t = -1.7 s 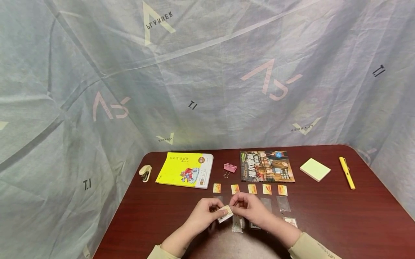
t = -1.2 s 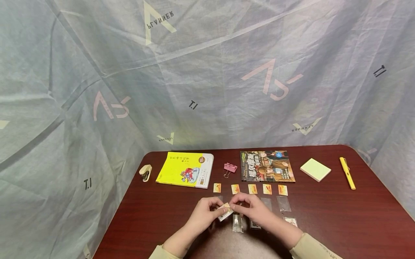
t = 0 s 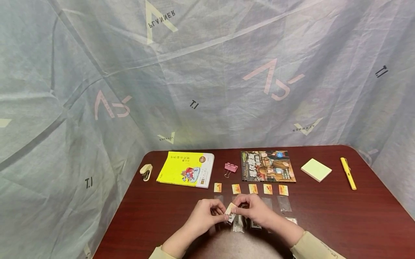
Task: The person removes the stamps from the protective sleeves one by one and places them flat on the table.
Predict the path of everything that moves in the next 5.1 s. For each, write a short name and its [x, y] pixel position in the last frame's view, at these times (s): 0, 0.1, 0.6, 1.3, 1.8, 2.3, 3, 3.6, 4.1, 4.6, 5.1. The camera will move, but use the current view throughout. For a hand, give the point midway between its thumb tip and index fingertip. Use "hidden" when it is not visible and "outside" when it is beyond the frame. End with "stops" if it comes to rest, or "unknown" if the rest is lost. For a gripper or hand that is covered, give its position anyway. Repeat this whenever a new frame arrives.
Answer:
cream stamp with figure: [231, 211] [231, 211] [232, 208] [227, 214] [222, 220] stops
clear plastic sleeve: [229, 216] [229, 217] [227, 224] [219, 239] [219, 241] [218, 241] hidden hidden [218, 241] stops
pale cream stamp: [238, 224] [238, 224] [238, 224] [238, 224] [238, 224] [238, 224] [238, 224] [243, 222] [241, 217] [241, 216] [241, 213]
clear plastic sleeve: [238, 224] [238, 224] [238, 224] [238, 224] [238, 224] [238, 224] [238, 224] [243, 222] [242, 217] [241, 216] [241, 213]
left hand: [229, 216] [229, 217] [226, 221] [214, 241] [214, 244] [213, 243] [241, 225] [239, 223] [239, 212] [242, 213] [244, 213]
right hand: [235, 212] [236, 211] [237, 206] [229, 213] [226, 216] [228, 212] [248, 220] [248, 218] [249, 216] [250, 215] [251, 212]

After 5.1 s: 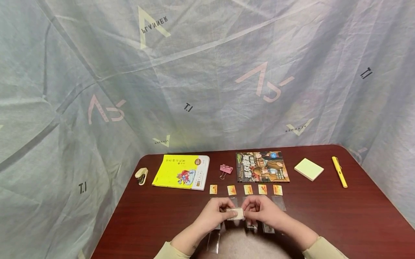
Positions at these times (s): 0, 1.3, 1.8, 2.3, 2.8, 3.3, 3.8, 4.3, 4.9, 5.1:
pale cream stamp: [235, 214] [239, 208] [242, 207] [239, 211] [236, 224] [233, 223] [236, 227] stops
clear plastic sleeve: [235, 214] [237, 211] [239, 218] [232, 237] [236, 243] stops
left hand: [239, 213] [236, 209] [236, 218] [230, 236] [231, 247] [230, 247] [237, 234] [250, 227] [251, 221] [252, 222]
right hand: [246, 212] [246, 207] [248, 202] [243, 208] [239, 218] [238, 216] [246, 213] [258, 219] stops

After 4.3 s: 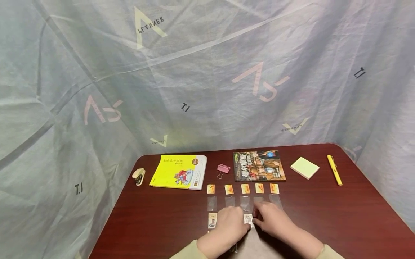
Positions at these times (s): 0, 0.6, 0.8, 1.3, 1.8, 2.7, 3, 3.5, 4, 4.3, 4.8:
cream stamp with reddish picture: [248, 219] [250, 219] [251, 219] [252, 220] [251, 217] [252, 214] [252, 215] [253, 218] [251, 217] [249, 214] [247, 211]
left hand: [247, 225] [249, 220] [249, 220] [249, 223] [251, 218] [250, 215] [251, 216] [252, 218] [253, 216] [251, 213] [251, 211]

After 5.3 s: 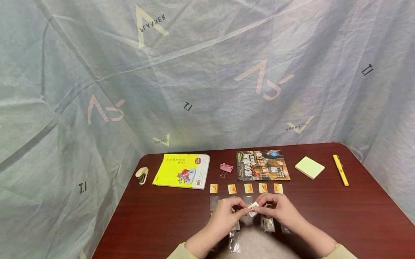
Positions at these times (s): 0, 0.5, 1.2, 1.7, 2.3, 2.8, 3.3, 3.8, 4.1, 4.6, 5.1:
cream stamp with reddish picture: [254, 209] [257, 205] [253, 221] [252, 221] hidden hidden hidden hidden hidden hidden [253, 221]
clear plastic sleeve: [252, 212] [251, 227] [254, 246] stops
left hand: [251, 211] [251, 228] [250, 240] [250, 240] [263, 226] [271, 224] [270, 227] [269, 228] [269, 227] [271, 224] [266, 217]
right hand: [259, 209] [261, 203] [257, 219] [256, 217] [269, 217] [274, 221] [274, 221] [274, 221] [274, 221] [276, 221] [276, 215]

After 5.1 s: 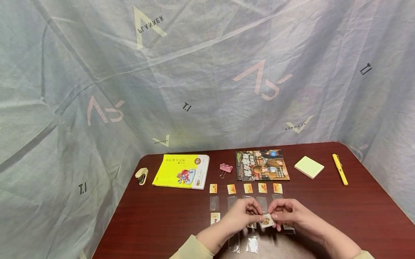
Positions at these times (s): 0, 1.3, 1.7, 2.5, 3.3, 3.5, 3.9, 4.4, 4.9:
cream illustrated stamp: [267, 221] [263, 221] [263, 220] [270, 213] [270, 216] [270, 220] [269, 221] [269, 221] hidden
clear plastic sleeve: [267, 221] [263, 221] [263, 220] [265, 219] [267, 241] [269, 243] [270, 240] [271, 239] hidden
left hand: [266, 217] [267, 217] [267, 217] [267, 218] [263, 245] [263, 248] [266, 248] [267, 246] [279, 232]
right hand: [275, 215] [271, 215] [271, 218] [276, 213] [275, 217] [275, 219] [275, 219] [275, 218] [291, 218]

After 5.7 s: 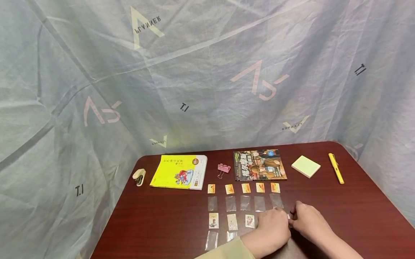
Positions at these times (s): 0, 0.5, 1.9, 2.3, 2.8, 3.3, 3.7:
cream stamp with yellow-brown picture: [289, 219] hidden [276, 211] [277, 210] [275, 213] [276, 214] [277, 217]
clear plastic sleeve: [289, 219] hidden [276, 212] [277, 211] [275, 213] [275, 214] [277, 217]
left hand: [286, 224] [289, 225] [276, 208] [276, 209] [281, 209] [280, 209] [282, 212]
right hand: [294, 218] [294, 220] [283, 206] [284, 207] [282, 209] [285, 208] [287, 212]

